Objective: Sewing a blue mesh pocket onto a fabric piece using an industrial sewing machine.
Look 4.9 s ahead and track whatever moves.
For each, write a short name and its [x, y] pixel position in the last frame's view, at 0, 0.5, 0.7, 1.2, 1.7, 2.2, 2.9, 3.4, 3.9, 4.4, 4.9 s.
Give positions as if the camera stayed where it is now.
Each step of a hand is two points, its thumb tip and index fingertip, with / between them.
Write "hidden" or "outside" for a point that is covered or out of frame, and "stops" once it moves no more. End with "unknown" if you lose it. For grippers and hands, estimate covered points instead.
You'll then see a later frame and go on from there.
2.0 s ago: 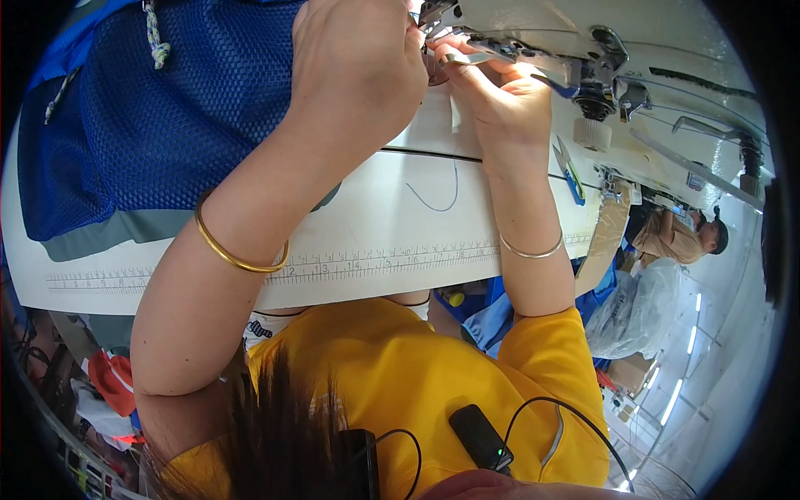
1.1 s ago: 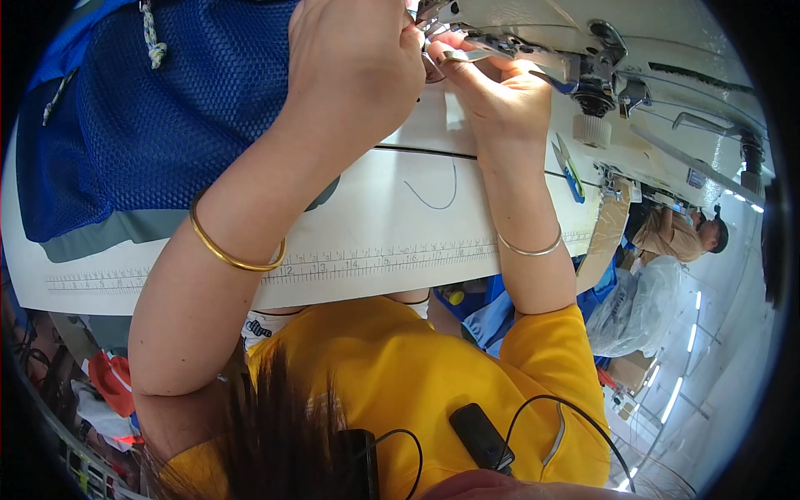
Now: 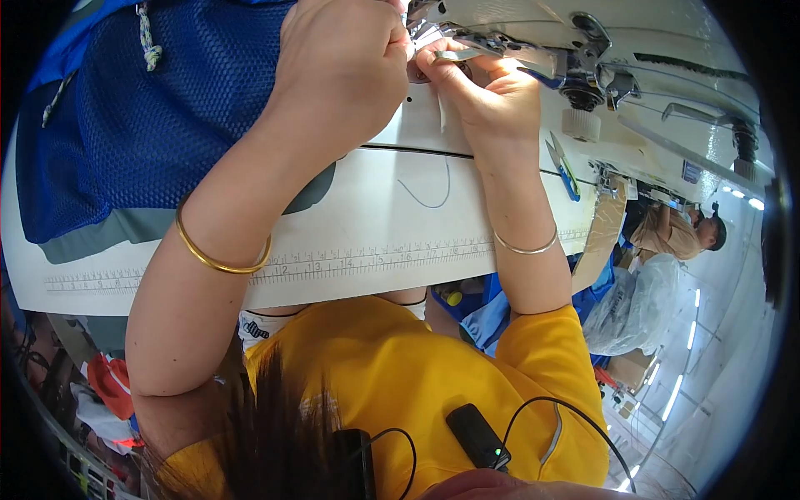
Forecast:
left hand: [397, 36]/[392, 45] [393, 36]/[387, 44] [392, 30]/[391, 37] [391, 31]/[391, 39] [392, 30]/[390, 36] [394, 31]/[393, 39] [396, 35]/[392, 44] [392, 33]/[388, 39] [392, 32]/[391, 39] [398, 31]/[394, 40] [391, 37]/[378, 37]

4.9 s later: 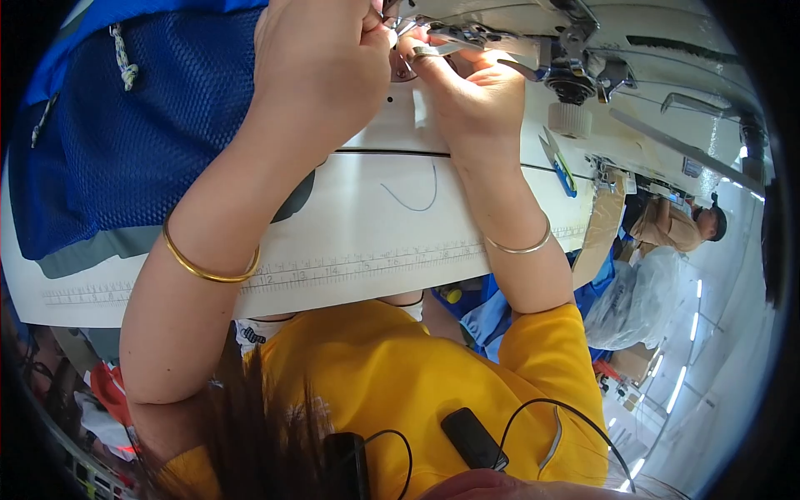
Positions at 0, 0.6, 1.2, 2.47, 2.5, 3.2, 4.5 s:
blue mesh pocket on grey fabric panel: [144, 135] [144, 135] [144, 135] [298, 274] [303, 276] [246, 253] [248, 178]
metal tweezers: [444, 49] [440, 47] [488, 53] hidden hidden hidden hidden
left hand: [373, 35]/[360, 36] [371, 34]/[359, 34] [368, 31]/[355, 29] [354, 178]/[389, 120] [363, 176]/[401, 126] [271, 136]/[297, 89] [326, 41]/[317, 33]
right hand: [402, 58]/[397, 49] [398, 57]/[398, 47] [445, 57]/[469, 66] [594, 207]/[599, 198] [591, 204]/[596, 195] [350, 203]/[341, 171] [392, 148]/[388, 121]

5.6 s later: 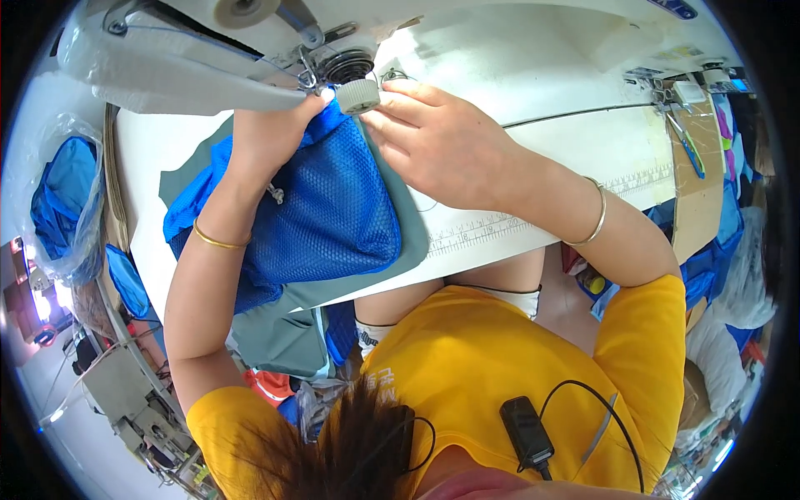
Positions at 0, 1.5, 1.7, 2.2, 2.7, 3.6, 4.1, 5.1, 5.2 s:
blue mesh pocket on grey fabric panel: [304, 206] [298, 204] [279, 205] [271, 209] [247, 211] [253, 210] stops
left hand: [326, 97]/[304, 109] [315, 108]/[297, 86] [359, 279]/[370, 244] [365, 267]/[368, 257] [335, 178]/[339, 129] [365, 169]/[353, 121] [368, 179]/[358, 126] [360, 165]/[346, 120] [363, 167]/[351, 122]
right hand: [398, 154]/[392, 139] [407, 162]/[394, 142] [407, 156]/[398, 141] [370, 191]/[392, 198] [368, 192]/[382, 210] [396, 196]/[381, 143] [399, 205]/[389, 146] [393, 199]/[384, 139] [393, 199]/[385, 139]

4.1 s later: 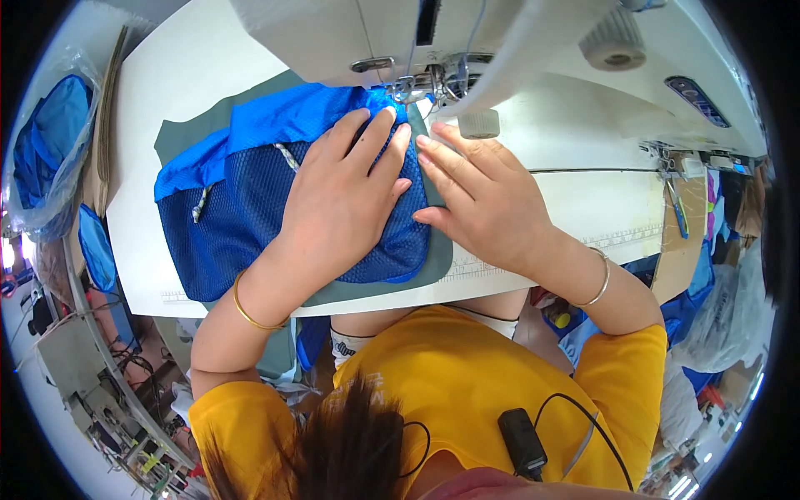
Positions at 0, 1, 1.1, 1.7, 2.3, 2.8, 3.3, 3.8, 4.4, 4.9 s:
blue mesh pocket on grey fabric panel: [269, 194] [266, 187] [268, 190] [265, 179] [267, 177] [263, 179] [294, 171] [304, 159] [301, 165] [299, 166]
left hand: [398, 187]/[402, 132] [392, 171]/[392, 123] [396, 174]/[395, 126] [399, 158]/[392, 115] [397, 150]/[388, 114] [393, 151]/[383, 115] [365, 250]/[386, 222] [382, 230]/[394, 211] [401, 235]/[407, 216] [382, 244]/[398, 218]
right hand: [422, 219]/[426, 159] [418, 212]/[424, 151] [418, 212]/[424, 151] [424, 186]/[427, 137] [428, 181]/[427, 141] [423, 182]/[424, 142] [434, 194]/[432, 176] [442, 239]/[434, 214] [397, 174]/[404, 206] [439, 252]/[432, 228]

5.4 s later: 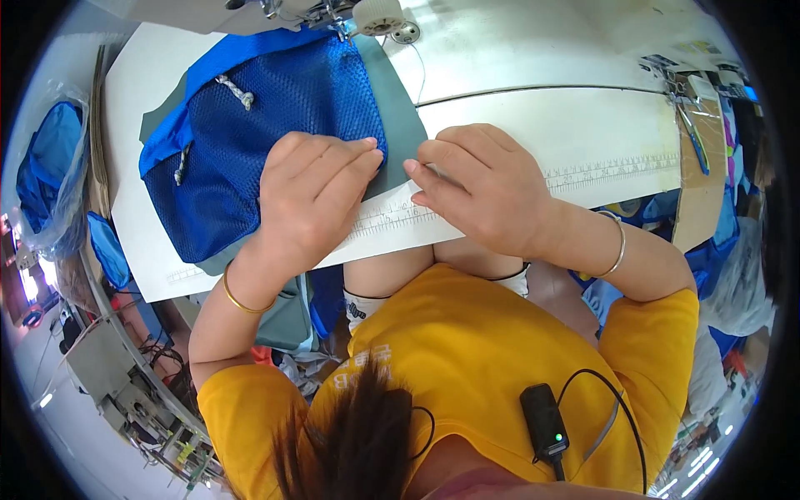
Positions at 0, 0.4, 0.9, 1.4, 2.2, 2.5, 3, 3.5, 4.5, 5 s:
blue mesh pocket on grey fabric panel: [260, 129] [266, 128] [264, 135] [255, 130] [257, 126] [251, 122] [248, 119] [237, 103] [244, 102] [236, 106]
left hand: [360, 183]/[374, 155] [374, 190]/[388, 159] [380, 178]/[388, 158] [357, 191]/[375, 166] [371, 185]/[385, 162] [384, 167]/[381, 160] [371, 160]/[377, 157] [367, 132]/[368, 121] [349, 135]/[357, 109] [349, 142]/[362, 113]
right hand: [426, 200]/[416, 169] [427, 199]/[422, 171] [428, 195]/[415, 159] [422, 201]/[411, 170] [418, 162]/[397, 137] [418, 165]/[398, 139] [420, 172]/[393, 132] [406, 135]/[391, 98] [402, 143]/[403, 119] [400, 140]/[401, 116]

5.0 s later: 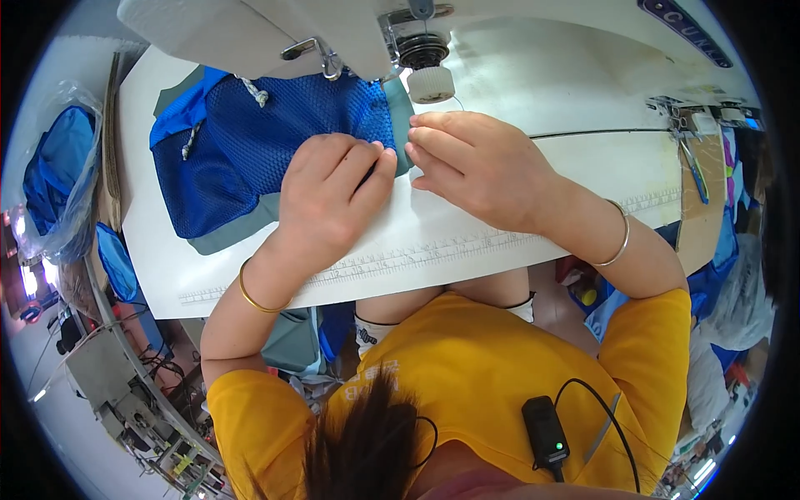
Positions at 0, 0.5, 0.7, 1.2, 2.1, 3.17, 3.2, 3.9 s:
blue mesh pocket on grey fabric panel: [262, 140] [263, 137] [263, 135] [241, 129] [229, 131] [237, 136] [235, 134] [234, 121]
left hand: [373, 182]/[388, 156] [383, 178]/[390, 155] [384, 174]/[391, 154] [364, 141]/[370, 127] [358, 128]/[348, 117] [360, 141]/[362, 126] [361, 140]/[362, 125] [364, 112]/[365, 103]
right hand: [422, 182]/[424, 159] [431, 182]/[427, 162] [430, 182]/[426, 160] [419, 162]/[408, 127] [413, 163]/[397, 122] [409, 161]/[402, 138] [408, 162]/[403, 137] [410, 146]/[390, 102]

